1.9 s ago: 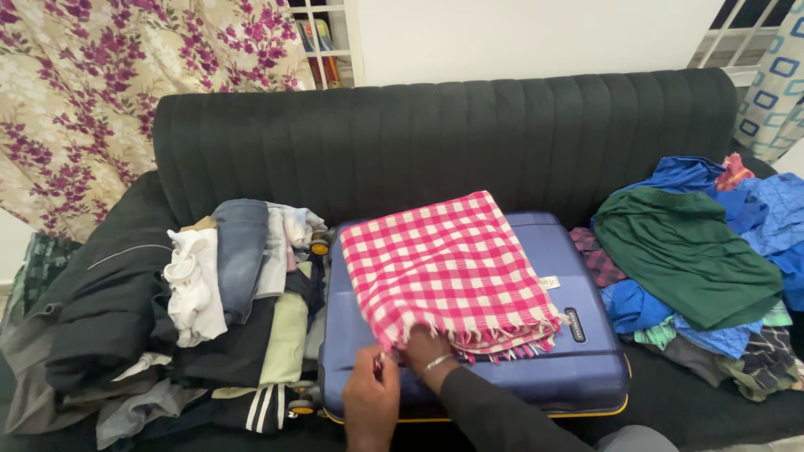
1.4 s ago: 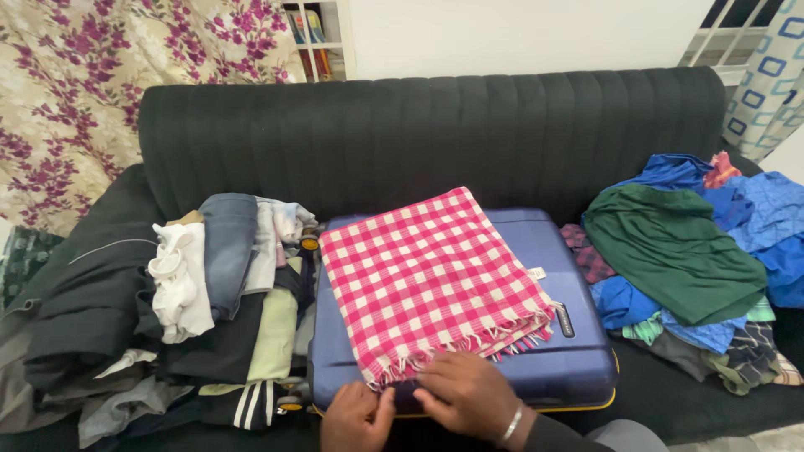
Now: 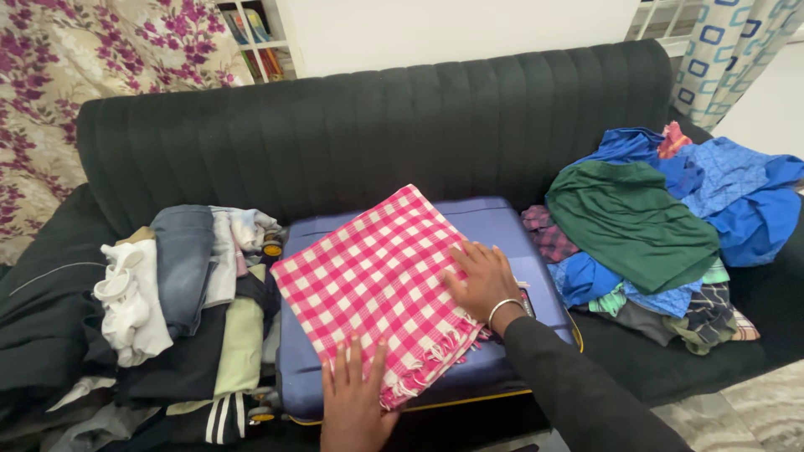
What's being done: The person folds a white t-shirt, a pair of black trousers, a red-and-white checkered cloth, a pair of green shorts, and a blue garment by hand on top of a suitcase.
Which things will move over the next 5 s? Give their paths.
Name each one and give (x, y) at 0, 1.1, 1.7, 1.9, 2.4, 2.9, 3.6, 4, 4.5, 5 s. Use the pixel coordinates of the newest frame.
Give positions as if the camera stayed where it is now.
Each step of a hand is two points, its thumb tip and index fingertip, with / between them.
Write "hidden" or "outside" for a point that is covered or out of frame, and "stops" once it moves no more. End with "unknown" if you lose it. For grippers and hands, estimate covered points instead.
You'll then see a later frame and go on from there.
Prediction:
left hand: (403, 408)/(381, 335) (334, 370)/(335, 350) (308, 283)/(309, 288) (314, 289)/(305, 286) (298, 292)/(297, 294) (313, 298)/(308, 305) (315, 302)/(305, 303) (321, 298)/(298, 285) (426, 291)/(386, 253) (342, 307)/(301, 276)
right hand: (445, 276)/(452, 249) (520, 307)/(502, 303) (456, 223)/(460, 227) (451, 217)/(456, 223) (450, 216)/(457, 218) (441, 227)/(450, 219) (389, 279)/(394, 242) (426, 252)/(438, 224) stops

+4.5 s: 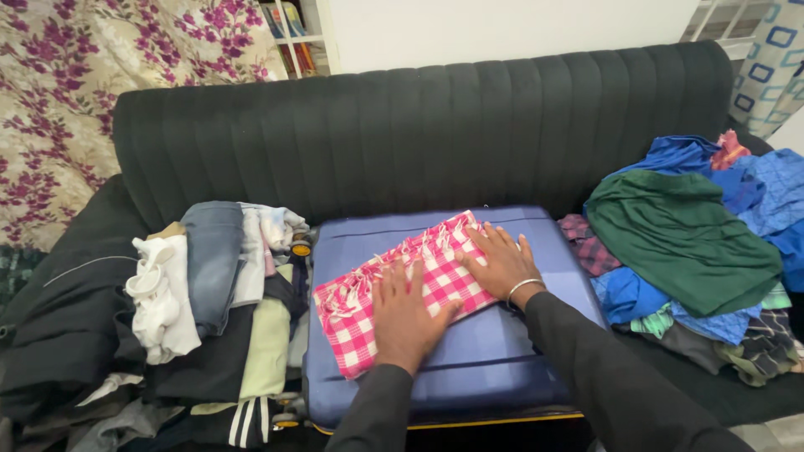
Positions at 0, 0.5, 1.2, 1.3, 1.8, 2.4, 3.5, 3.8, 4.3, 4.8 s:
red-and-white checkered cloth: (402, 289) (409, 294) (414, 288) (415, 287) (411, 285) (433, 297) (390, 297) (374, 299) (385, 302) (389, 304)
left hand: (457, 302)/(416, 259) (367, 313)/(326, 279) (453, 320)/(433, 272) (451, 321)/(432, 273) (449, 318)/(427, 270) (484, 329)/(449, 279) (370, 329)/(377, 329) (367, 324)/(371, 329) (371, 323)/(367, 314) (394, 332)/(383, 329)
right hand: (460, 258)/(471, 228) (460, 260)/(474, 228) (469, 270)/(497, 239) (475, 270)/(503, 242) (482, 289)/(511, 276) (510, 283)/(517, 265) (387, 369)/(372, 316) (386, 317)/(379, 284) (382, 310)/(382, 270) (395, 306)/(390, 275)

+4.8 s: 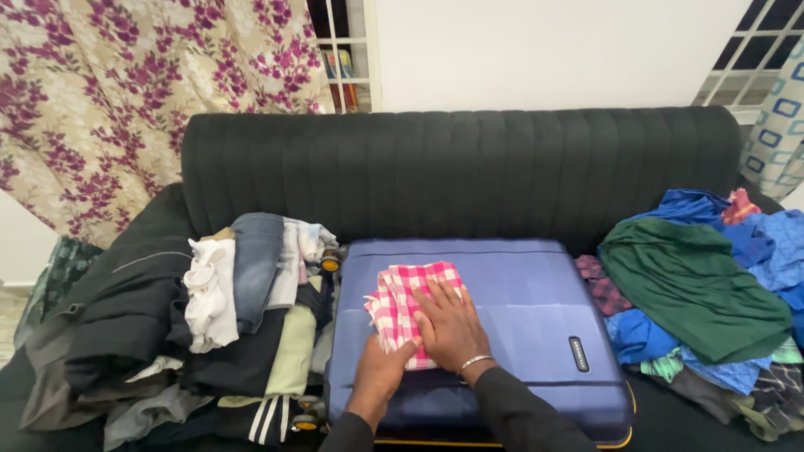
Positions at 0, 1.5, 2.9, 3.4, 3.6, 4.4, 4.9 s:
red-and-white checkered cloth: (416, 313) (195, 238) (202, 244) stops
green shorts: (691, 288) (691, 288) (691, 288) (678, 259) (672, 238) (435, 205) (472, 307)
left hand: (416, 341)/(404, 339) (245, 271)/(203, 242) (448, 334)/(428, 298) (446, 335)/(427, 300) (446, 337)/(427, 302) (449, 343)/(424, 308) (430, 361)/(413, 340)
right hand: (418, 317)/(416, 290) (451, 341)/(449, 307) (671, 342)/(693, 338) (731, 288)/(730, 296) (739, 202)/(740, 200) (597, 14)/(580, 5) (626, 294)/(620, 299)

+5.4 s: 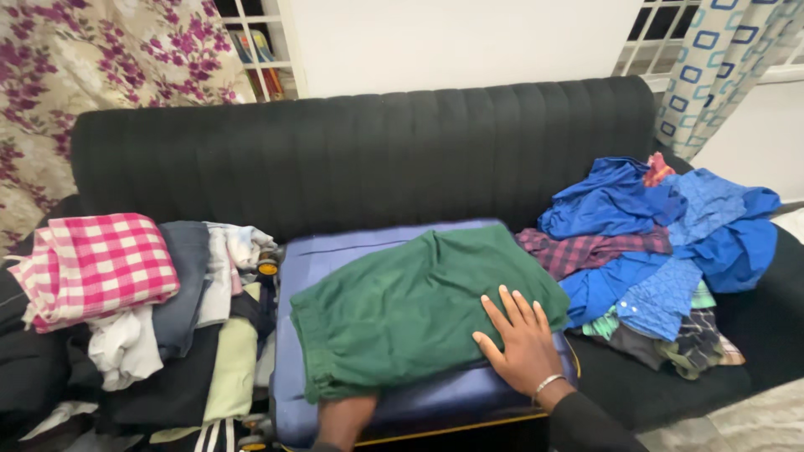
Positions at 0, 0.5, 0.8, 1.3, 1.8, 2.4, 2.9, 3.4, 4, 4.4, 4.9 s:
green shorts: (421, 309) (427, 315) (428, 320) (417, 328) (429, 342) (421, 303) (429, 346) (433, 350) (429, 327) stops
left hand: (375, 376)/(363, 359) (330, 407)/(311, 404) (347, 408)/(340, 380) (276, 332)/(277, 321) (282, 316)/(288, 316) (274, 229)/(274, 218) (313, 419)/(316, 407) (386, 391)/(376, 351) (416, 346)/(393, 291) (415, 346)/(379, 300) (413, 344)/(377, 299)
right hand: (477, 336)/(486, 296) (503, 344)/(504, 320) (497, 357)/(494, 329) (532, 325)/(526, 312) (555, 282)/(547, 296) (535, 171)/(524, 168) (572, 353)/(572, 351) (476, 354)/(478, 327) (429, 330)/(446, 285) (432, 323)/(443, 287) (530, 309)/(557, 312)

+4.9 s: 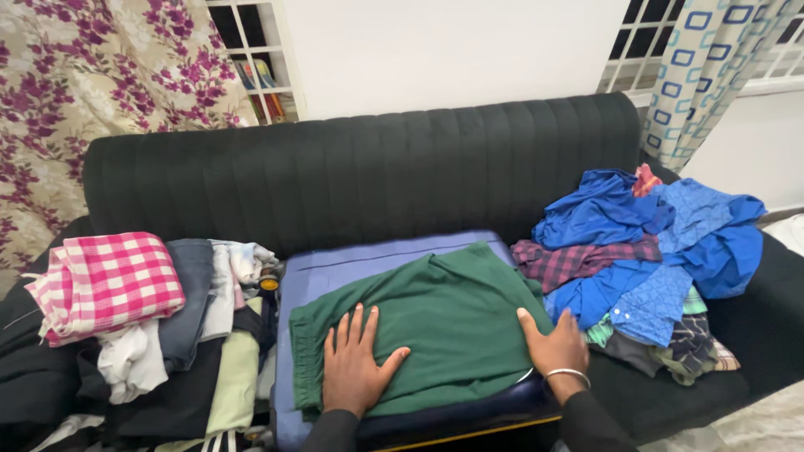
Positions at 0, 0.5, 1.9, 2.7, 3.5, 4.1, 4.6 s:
green shorts: (417, 331) (402, 333) (372, 339) (409, 329) (426, 321) (430, 324) (432, 331)
left hand: (405, 350)/(370, 307) (404, 351)/(368, 308) (313, 362)/(284, 357) (405, 299)/(394, 284) (452, 330)/(435, 300) (452, 344)/(435, 307) (457, 379)/(437, 336)
right hand: (520, 314)/(547, 317) (487, 281)/(487, 269) (394, 343)/(391, 306) (405, 353)/(400, 316) (410, 368)/(405, 341) (420, 312)/(406, 287) (416, 303)/(411, 277)

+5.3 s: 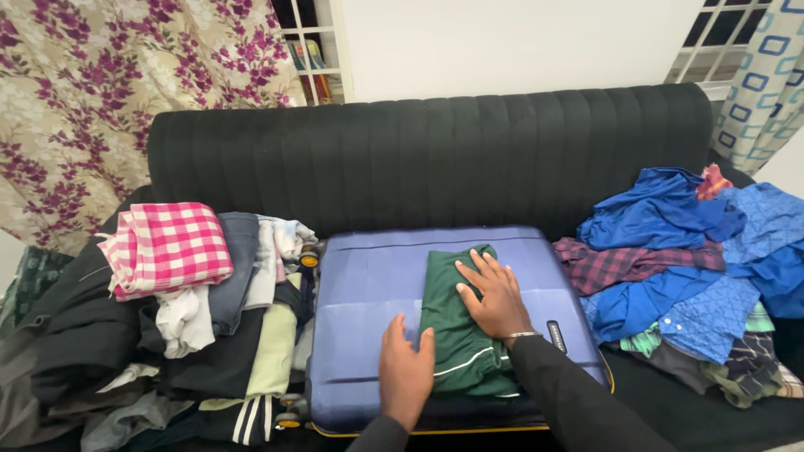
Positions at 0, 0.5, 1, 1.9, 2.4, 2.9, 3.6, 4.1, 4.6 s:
green shorts: (466, 321) (463, 323) (342, 245) (109, 280) (84, 296) (103, 274) hidden hidden hidden
left hand: (429, 331)/(400, 315) (449, 307)/(436, 306) (320, 232)/(318, 226) (139, 278)/(102, 251) (137, 292)/(101, 257) (209, 280)/(143, 264) (460, 333)/(444, 295) (446, 339)/(433, 311) (447, 331)/(436, 303)
right hand: (461, 289)/(459, 264) (491, 269)/(489, 252) (489, 268)/(488, 255) (475, 272)/(474, 260) (473, 272)/(472, 261) (470, 274)/(470, 264) (496, 265)/(492, 263) (609, 263)/(622, 254) (597, 251)/(609, 239)

